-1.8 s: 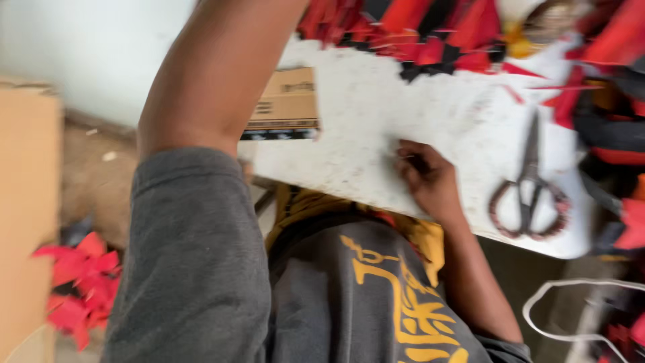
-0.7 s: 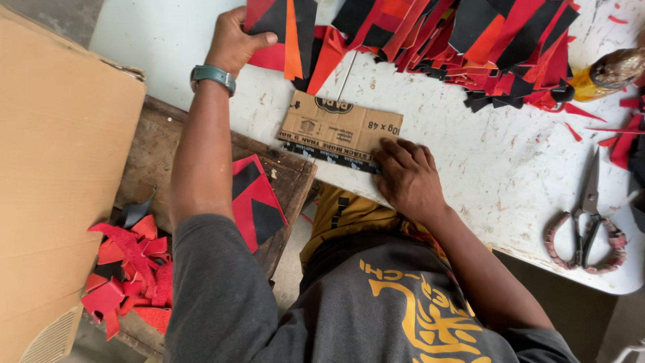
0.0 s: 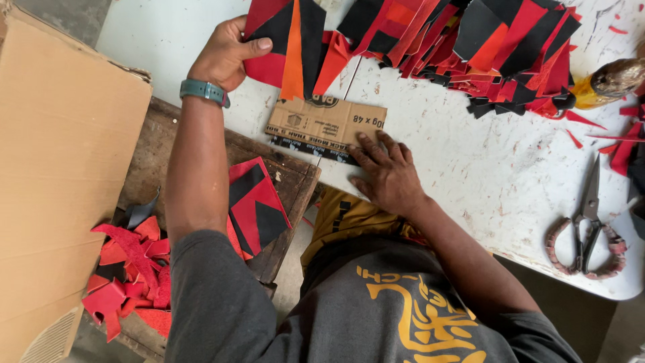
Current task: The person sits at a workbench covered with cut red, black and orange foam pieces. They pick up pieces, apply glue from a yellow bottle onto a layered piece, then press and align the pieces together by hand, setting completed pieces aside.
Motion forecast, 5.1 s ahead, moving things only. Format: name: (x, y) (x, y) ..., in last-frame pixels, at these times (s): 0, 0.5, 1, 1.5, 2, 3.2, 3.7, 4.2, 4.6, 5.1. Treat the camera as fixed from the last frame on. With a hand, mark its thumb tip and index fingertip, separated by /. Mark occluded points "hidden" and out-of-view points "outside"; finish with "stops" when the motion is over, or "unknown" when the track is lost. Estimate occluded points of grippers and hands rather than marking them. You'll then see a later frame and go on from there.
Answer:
printed cardboard template: (326, 129) (349, 127) stops
red and black patchwork with orange stripe: (285, 42) (347, 122) stops
orange-red triangular piece: (334, 61) (338, 52) (423, 53) (550, 139) (518, 159) (472, 163) (465, 164) (489, 165) stops
three-part red, orange and black patchwork: hidden hidden (422, 71) (565, 156) (566, 174) (557, 183) (548, 182) (537, 176) stops
left hand: (274, 51)/(277, 29) (344, 73)/(315, 43) (427, 69)/(437, 41) (549, 160)/(552, 142) (534, 141)/(542, 129) (498, 146)/(493, 149) (491, 148)/(487, 148) (511, 142)/(508, 138) (510, 140)/(506, 132) (512, 140)/(506, 132)
right hand: (354, 181)/(354, 146) (358, 179)/(362, 154) (469, 119)/(468, 88) (570, 152)/(574, 142) (571, 168)/(578, 152) (575, 162)/(568, 153) (580, 166)/(563, 160) (543, 156)/(545, 147) (533, 155)/(539, 147) (533, 156)/(539, 148)

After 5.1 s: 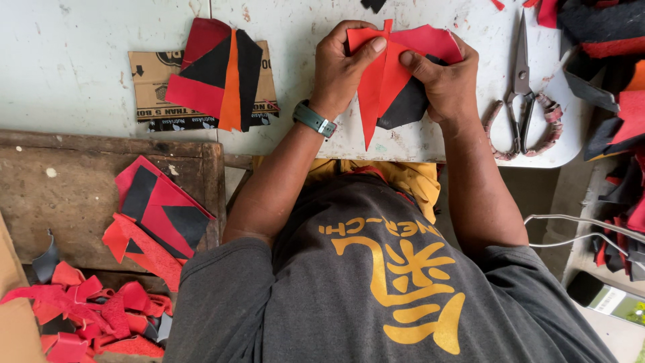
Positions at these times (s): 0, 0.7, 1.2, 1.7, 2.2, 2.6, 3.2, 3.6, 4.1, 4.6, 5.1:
printed cardboard template: (195, 89) (195, 89) (195, 89) (195, 89) (195, 89) (195, 89) (201, 82) (331, 82) (385, 76) (383, 68) (374, 58)
red and black patchwork with orange stripe: (216, 75) (216, 75) (216, 75) (216, 75) (216, 75) (208, 63) (322, 103) stops
orange-red triangular piece: (370, 77) (369, 73) (382, 84) (387, 87) (370, 65) stops
three-part red, orange and black patchwork: (415, 75) (417, 72) (427, 89) (434, 89) (459, 79) (457, 76) (482, 64) (451, 69) (468, 69) (477, 60) (473, 45)
left hand: (381, 41)/(376, 31) (379, 38)/(373, 28) (393, 49)/(385, 37) (394, 47)/(384, 33) (252, 61)/(214, 11) (187, 48)/(161, 46) (208, 67)/(178, 50) (341, 42)/(336, 17) (413, 48)/(409, 16) (405, 32)/(395, 17) (397, 18)/(378, 7)
right hand: (405, 56)/(412, 41) (412, 49)/(419, 36) (429, 73)/(466, 42) (430, 75)/(466, 41) (471, 76)/(499, 34) (476, 73)/(489, 50) (522, 41)/(518, 25) (499, 34)/(474, 24) (498, 42)/(468, 36) (489, 47)/(458, 34) (445, 78)/(449, 34)

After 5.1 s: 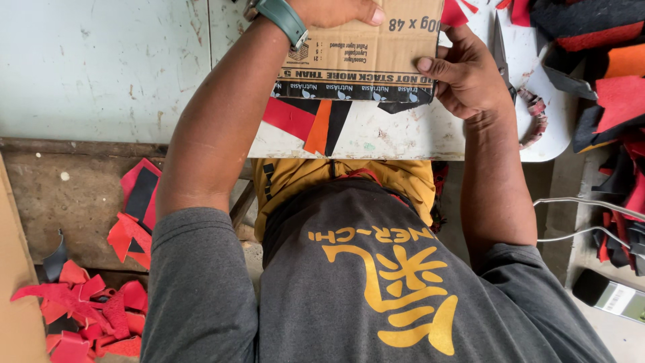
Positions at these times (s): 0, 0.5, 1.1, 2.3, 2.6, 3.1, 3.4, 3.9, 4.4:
printed cardboard template: (361, 52) (290, 81) (276, 138) (177, 99) stops
orange-red triangular piece: (353, 51) (353, 51) (353, 51) (360, 20) (377, 25) (378, 59) (243, 138) (39, 316) (75, 322)
three-part red, orange and black patchwork: (445, 30) (446, 45) (436, 38) (425, 58) (426, 58) (421, 67) (337, 70) (330, 61) (392, 54)
left hand: (379, 16)/(363, 9) (333, 63)/(357, 10) (307, 134)/(332, 98) outside outside (358, 5)/(352, 9) (201, 91)/(193, 80) outside (217, 148)/(195, 122)
right hand: (423, 61)/(424, 23) (457, 48)/(459, 21) (447, 42)/(451, 19) (439, 65)/(434, 45) (442, 64)/(436, 45) (430, 65)/(431, 52) (354, 69)/(362, 38) (347, 67)/(364, 46) (404, 69)/(412, 42)

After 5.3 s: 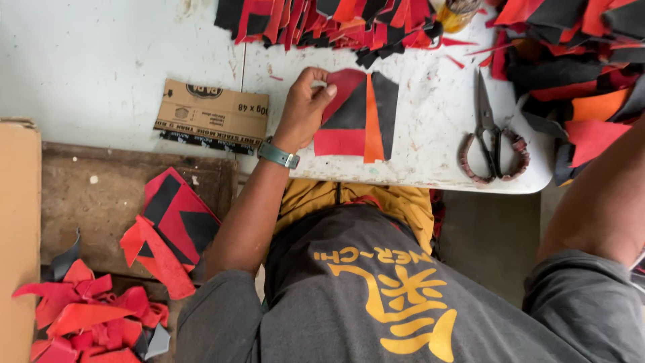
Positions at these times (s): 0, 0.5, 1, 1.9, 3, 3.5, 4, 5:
red and black patchwork with orange stripe: (357, 115) (493, 1) outside hidden hidden hidden hidden hidden
large red, black and orange patchwork: (173, 219) (173, 219) (173, 219) (173, 219) (210, 207) (224, 202) (236, 184) (358, 127)
red piece with black triangle: hidden hidden hidden hidden (143, 222) (166, 208) (163, 192) (335, 69)
long tapered orange-red strip: (165, 259) (165, 259) (165, 259) (165, 259) (174, 245) (175, 234) (185, 217) (280, 103)
left hand: (335, 87)/(332, 80) (286, 61)/(275, 38) (223, 129)/(220, 115) (146, 243)/(115, 257) (168, 222)/(145, 219) (157, 215)/(150, 210) (165, 192)/(158, 187) (307, 116)/(293, 84)

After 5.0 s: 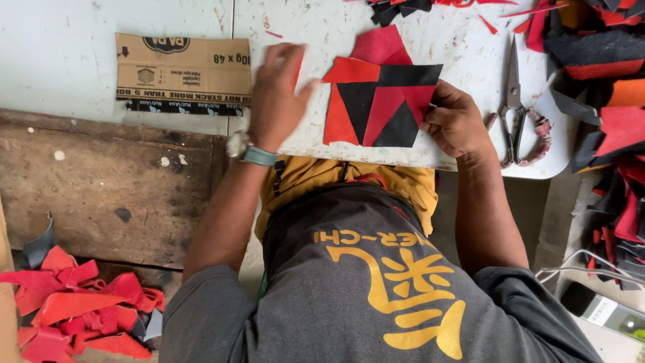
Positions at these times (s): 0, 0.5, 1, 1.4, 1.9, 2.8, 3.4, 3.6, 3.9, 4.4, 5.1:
printed cardboard template: (183, 75) (183, 75) (183, 75) (183, 75) (183, 75) (204, 40) (381, 91) (377, 87) (377, 91) (234, 33) (234, 33)
large red, black and orange patchwork: (378, 102) (352, 96) (352, 91) (355, 88) (336, 127) (336, 127) (336, 127) (336, 127) (336, 127) (338, 102) (327, 92)
red piece with black triangle: (385, 50) (428, 91) (448, 86) (450, 65) (438, 90) (463, 85) (463, 85) (463, 85) (463, 85) (439, 89) (389, 91)
long tapered orange-red strip: (294, 73) (271, 98) stops
left hand: (324, 88)/(310, 49) (349, 129)/(340, 78) (367, 136)/(357, 85) (365, 133)/(359, 80) (282, 126)/(247, 90) (156, 30)/(141, 13) (372, 68)/(370, 48) (369, 66)/(365, 45) (365, 67)/(364, 48) (349, 75)/(344, 33) (352, 56)/(354, 42)
right hand: (427, 114)/(415, 86) (432, 141)/(442, 108) (418, 142)/(436, 106) (416, 141)/(434, 107) (415, 140)/(434, 107) (453, 128)/(466, 113) (430, 141)/(447, 113) (427, 139)/(444, 114) (427, 141)/(447, 116) (398, 121)/(432, 81) (413, 117)/(420, 86)

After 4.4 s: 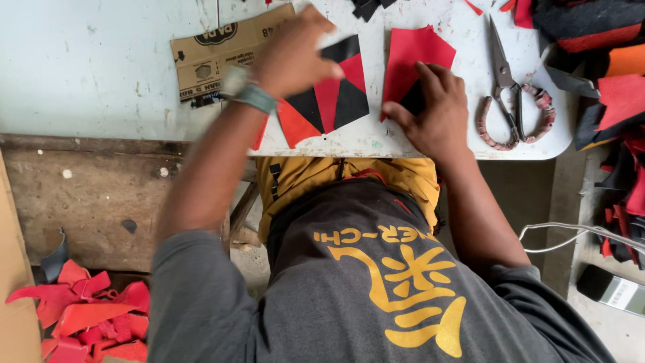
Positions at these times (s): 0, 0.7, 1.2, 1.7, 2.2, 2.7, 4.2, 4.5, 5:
large red, black and orange patchwork: (324, 96) (305, 84) (362, 86) (379, 81) (379, 81) (379, 81) (426, 139) (416, 132) (420, 150)
red piece with black triangle: (413, 69) (373, 79) (401, 50) (403, 42) hidden hidden (439, 75) (404, 70) (415, 94)
yellow glue bottle: hidden hidden hidden outside (459, 80) (475, 65) (498, 80) stops
brown glue-crusted bottle cap: hidden hidden hidden hidden (466, 7) (427, 26) (449, 51) stops
left hand: (334, 69)/(325, 26) (333, 48)/(335, 34) (385, 60)/(386, 47) (410, 57)/(413, 1) (480, 37)/(466, 3) (423, 46)/outside (405, 115)/(400, 73) (391, 106)/(382, 73) (395, 124)/(385, 88)
right hand: (388, 109)/(418, 65) (403, 104)/(409, 73) (482, 29)/outside outside (440, 96)/(493, 47) (467, 90)/(483, 65) (456, 99)/(525, 39) (450, 110)/(520, 62) (459, 112)/(526, 51)

